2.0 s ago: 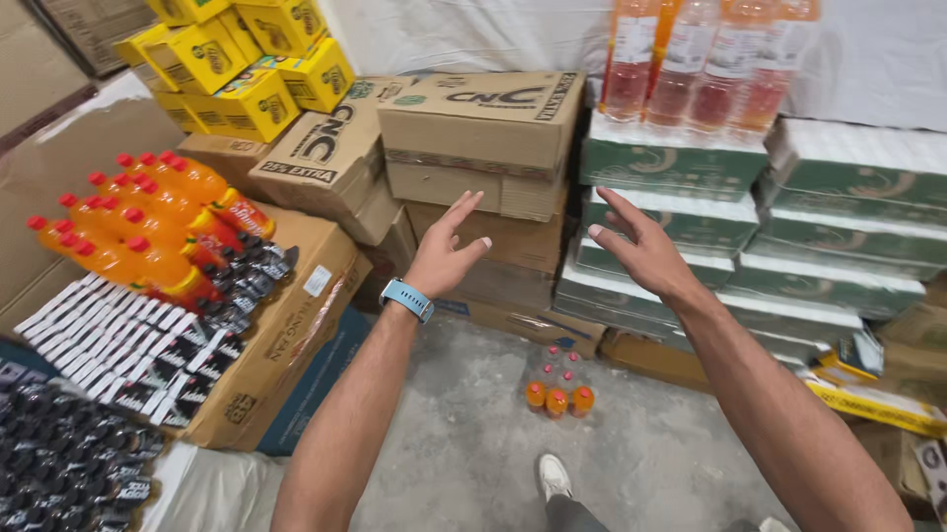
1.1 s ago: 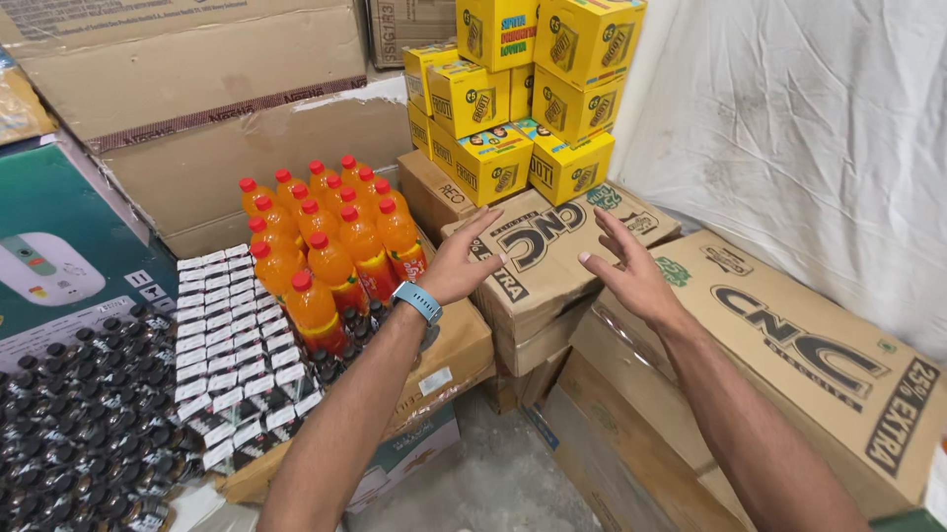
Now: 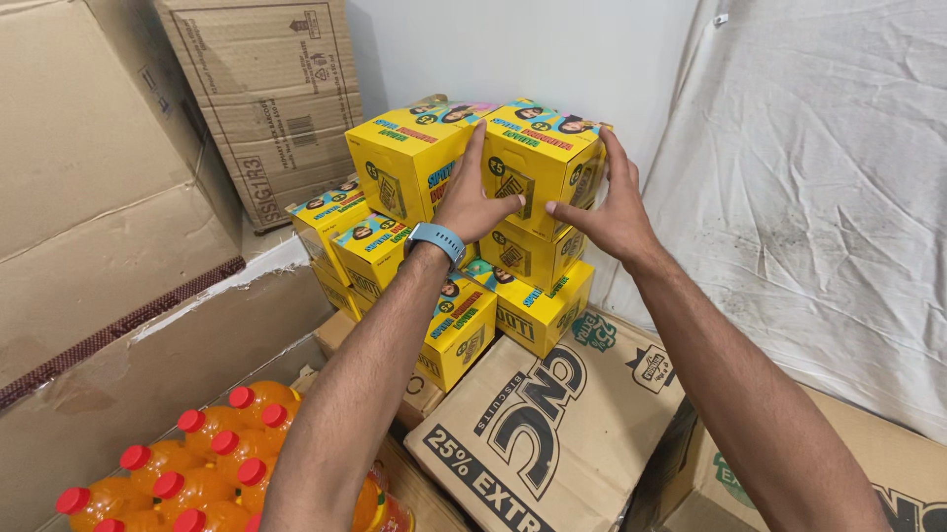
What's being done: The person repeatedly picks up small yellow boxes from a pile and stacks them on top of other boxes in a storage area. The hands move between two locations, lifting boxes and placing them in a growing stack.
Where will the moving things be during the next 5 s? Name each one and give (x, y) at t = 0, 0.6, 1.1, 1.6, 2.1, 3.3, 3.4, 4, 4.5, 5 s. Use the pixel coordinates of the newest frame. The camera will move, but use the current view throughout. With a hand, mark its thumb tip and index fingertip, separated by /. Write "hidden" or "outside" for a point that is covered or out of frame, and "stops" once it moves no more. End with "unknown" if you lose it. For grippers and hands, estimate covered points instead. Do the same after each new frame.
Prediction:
small yellow Frooti box: (542, 164) (622, 236) outside hidden hidden hidden hidden hidden hidden hidden
left hand: (521, 199)/(484, 124) (594, 258)/(578, 143) outside unknown
right hand: (549, 206)/(605, 128) (667, 297)/(721, 188) outside unknown

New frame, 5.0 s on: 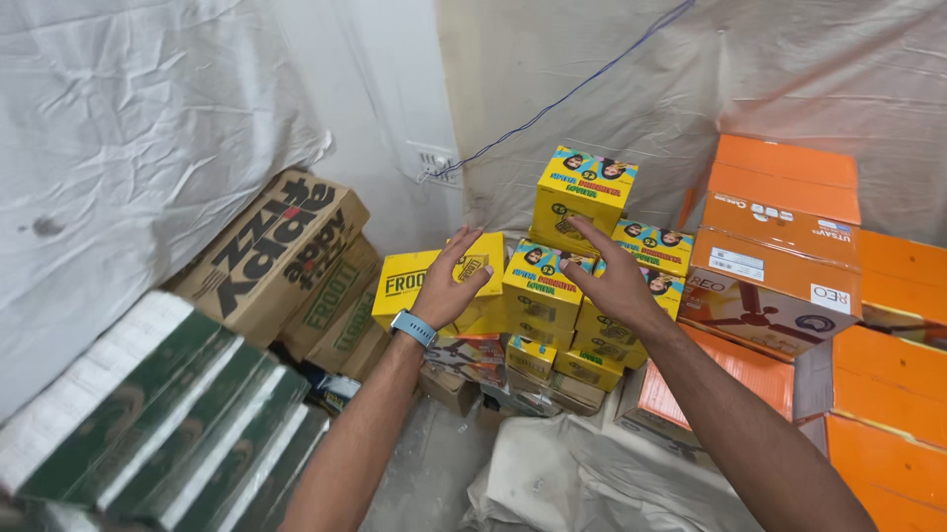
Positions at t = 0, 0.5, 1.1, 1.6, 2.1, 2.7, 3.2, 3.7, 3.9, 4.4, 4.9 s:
left hand: (489, 272)/(481, 230) (349, 471)/(320, 419) outside unknown
right hand: (566, 263)/(572, 217) (421, 410)/(404, 354) outside outside unknown

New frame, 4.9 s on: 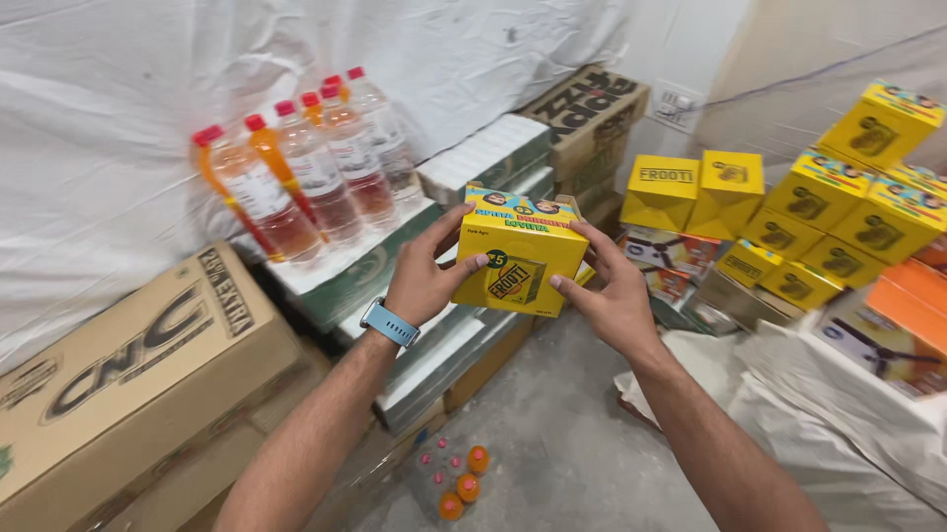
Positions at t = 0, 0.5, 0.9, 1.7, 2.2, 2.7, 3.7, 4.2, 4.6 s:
small yellow Frooti box: (518, 251) (777, 239) (866, 211) outside outside outside outside hidden hidden
left hand: (485, 257)/(473, 201) (735, 237)/(744, 189) (824, 218)/(813, 165) outside/(934, 155) outside/(921, 148) outside/(923, 151) (730, 185)/(707, 149) (557, 339)/(509, 294) outside
right hand: (552, 284)/(570, 225) (801, 283)/(843, 236) (877, 252)/(931, 219) outside outside outside (770, 164)/(757, 138) (600, 258)/(574, 226) (446, 407)/(403, 369)

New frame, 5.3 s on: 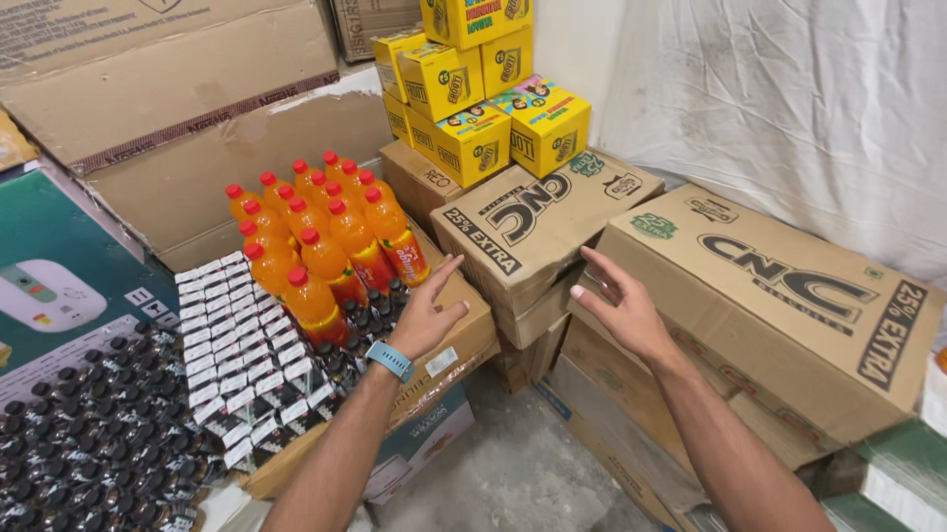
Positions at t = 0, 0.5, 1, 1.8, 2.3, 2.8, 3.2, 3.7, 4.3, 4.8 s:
larger yellow Frooti box with pink patch: (476, 19) (476, 19) (476, 19) (483, 12) (483, 9) (495, 73) (605, 162) outside hidden hidden
left hand: (465, 306)/(464, 254) (436, 181)/(434, 138) (440, 94)/(426, 45) (475, 37)/outside (450, 36)/outside (453, 113)/(435, 54) (529, 190)/(535, 123) outside unknown
right hand: (573, 294)/(583, 247) (516, 175)/(532, 133) (495, 93)/(522, 50) (500, 31)/outside (508, 28)/outside (525, 100)/(549, 52) (627, 213)/(679, 168) outside unknown

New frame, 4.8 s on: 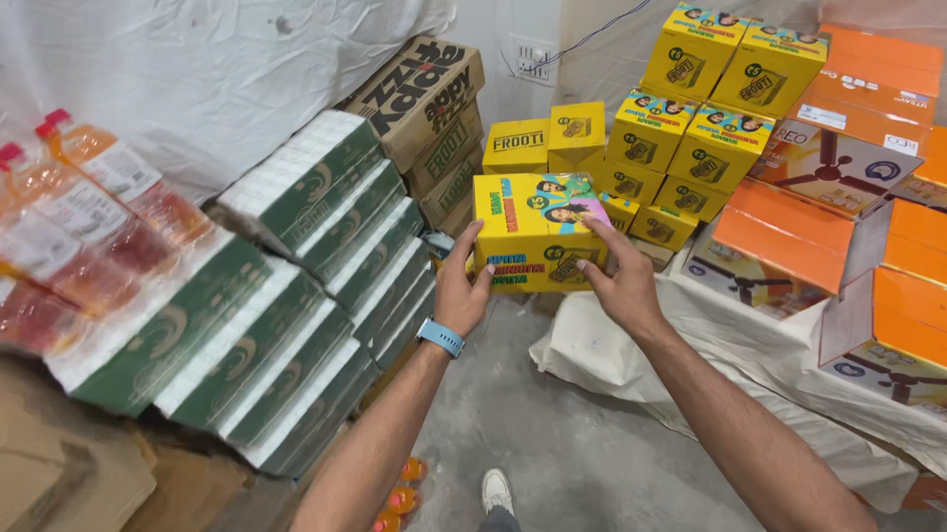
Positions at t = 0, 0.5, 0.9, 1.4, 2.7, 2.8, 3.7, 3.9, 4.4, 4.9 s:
larger yellow Frooti box with pink patch: (539, 232) (514, 162) (507, 131) (515, 124) (515, 127) (515, 127) (515, 127) (515, 127) hidden hidden
left hand: (490, 268)/(481, 221) (481, 183)/(471, 162) (480, 152)/(470, 135) (494, 142)/(485, 127) (473, 125)/(473, 103) (470, 123)/(470, 105) (413, 238)/(391, 204) (358, 301)/(333, 267) outside outside
right hand: (581, 265)/(586, 219) (548, 185)/(545, 154) (538, 153)/(530, 127) (538, 142)/(535, 118) (529, 112)/(533, 87) (526, 113)/(532, 87) (481, 201)/(466, 169) (427, 242)/(408, 212) (188, 505)/(138, 470) outside

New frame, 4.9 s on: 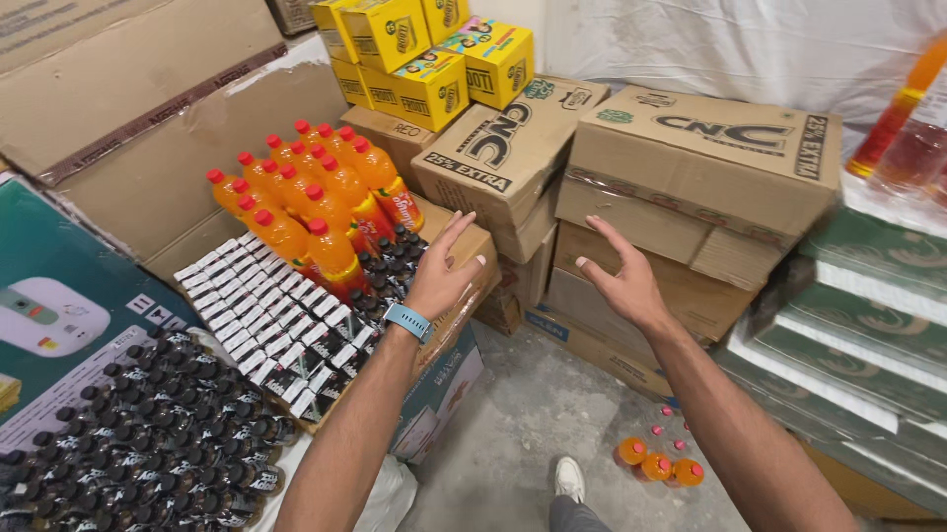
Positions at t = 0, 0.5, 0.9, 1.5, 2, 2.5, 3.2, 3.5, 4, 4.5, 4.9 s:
larger yellow Frooti box with pink patch: (493, 61) (493, 61) (493, 61) (492, 56) (516, 62) (530, 84) (536, 75) (560, 49) (714, 88) outside outside
left hand: (481, 263)/(477, 214) (443, 167)/(435, 131) (478, 100)/(475, 66) (505, 83)/(487, 58) (517, 76)/(492, 51) (528, 101)/(499, 74) (525, 99)/(515, 60) (540, 78)/(538, 30) (674, 117)/(700, 58) outside outside
right hand: (581, 265)/(587, 219) (508, 154)/(510, 115) (501, 73)/(509, 35) (514, 52)/(527, 30) (528, 43)/(542, 27) (545, 88)/(544, 56) (546, 90)/(554, 57) (565, 75)/(583, 34) (704, 124)/(755, 80) outside outside

